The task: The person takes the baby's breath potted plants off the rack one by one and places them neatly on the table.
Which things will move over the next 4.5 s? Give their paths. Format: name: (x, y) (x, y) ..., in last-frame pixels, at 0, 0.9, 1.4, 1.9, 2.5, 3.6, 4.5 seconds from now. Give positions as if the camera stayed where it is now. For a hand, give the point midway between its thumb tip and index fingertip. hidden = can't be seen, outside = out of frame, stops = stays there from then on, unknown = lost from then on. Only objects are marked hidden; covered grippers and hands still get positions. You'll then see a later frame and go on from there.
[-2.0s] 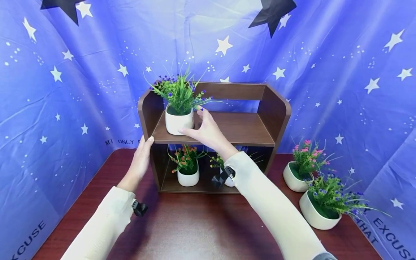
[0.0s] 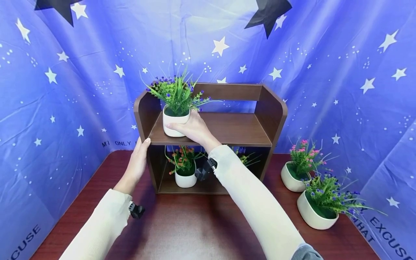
purple-flowered plant in white pot: (177, 111) (185, 113) (191, 118) (204, 126) (224, 138) (265, 157) (277, 191)
right hand: (177, 117) (184, 120) (190, 127) (205, 138) (224, 155) (269, 176) (282, 206)

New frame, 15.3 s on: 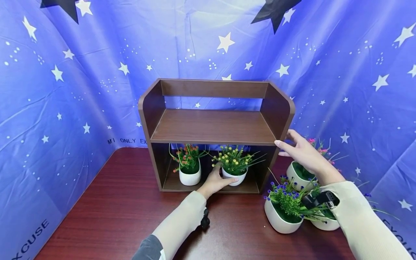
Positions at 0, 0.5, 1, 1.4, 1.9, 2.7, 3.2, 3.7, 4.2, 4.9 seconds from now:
yellow-flowered plant in round white pot: (234, 168) (235, 175) (235, 186) (235, 199) (231, 205) stops
left hand: (235, 171) (234, 178) (233, 188) (229, 200) (228, 208) (226, 208) (219, 201) (206, 192) (192, 184) (186, 176)

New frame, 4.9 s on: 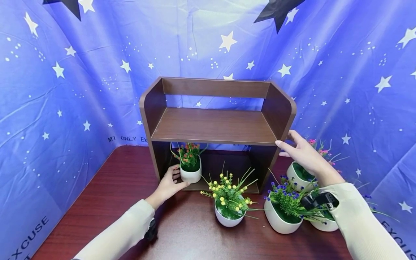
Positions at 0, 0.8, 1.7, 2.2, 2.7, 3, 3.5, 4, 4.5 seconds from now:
orange-flowered plant in white pot: (190, 165) (191, 165) (188, 168) (187, 177) (179, 188) (177, 193) (175, 203) stops
left hand: (186, 174) (191, 166) (194, 173) (188, 182) (180, 195) (176, 201) (173, 214) (170, 216) (170, 215)

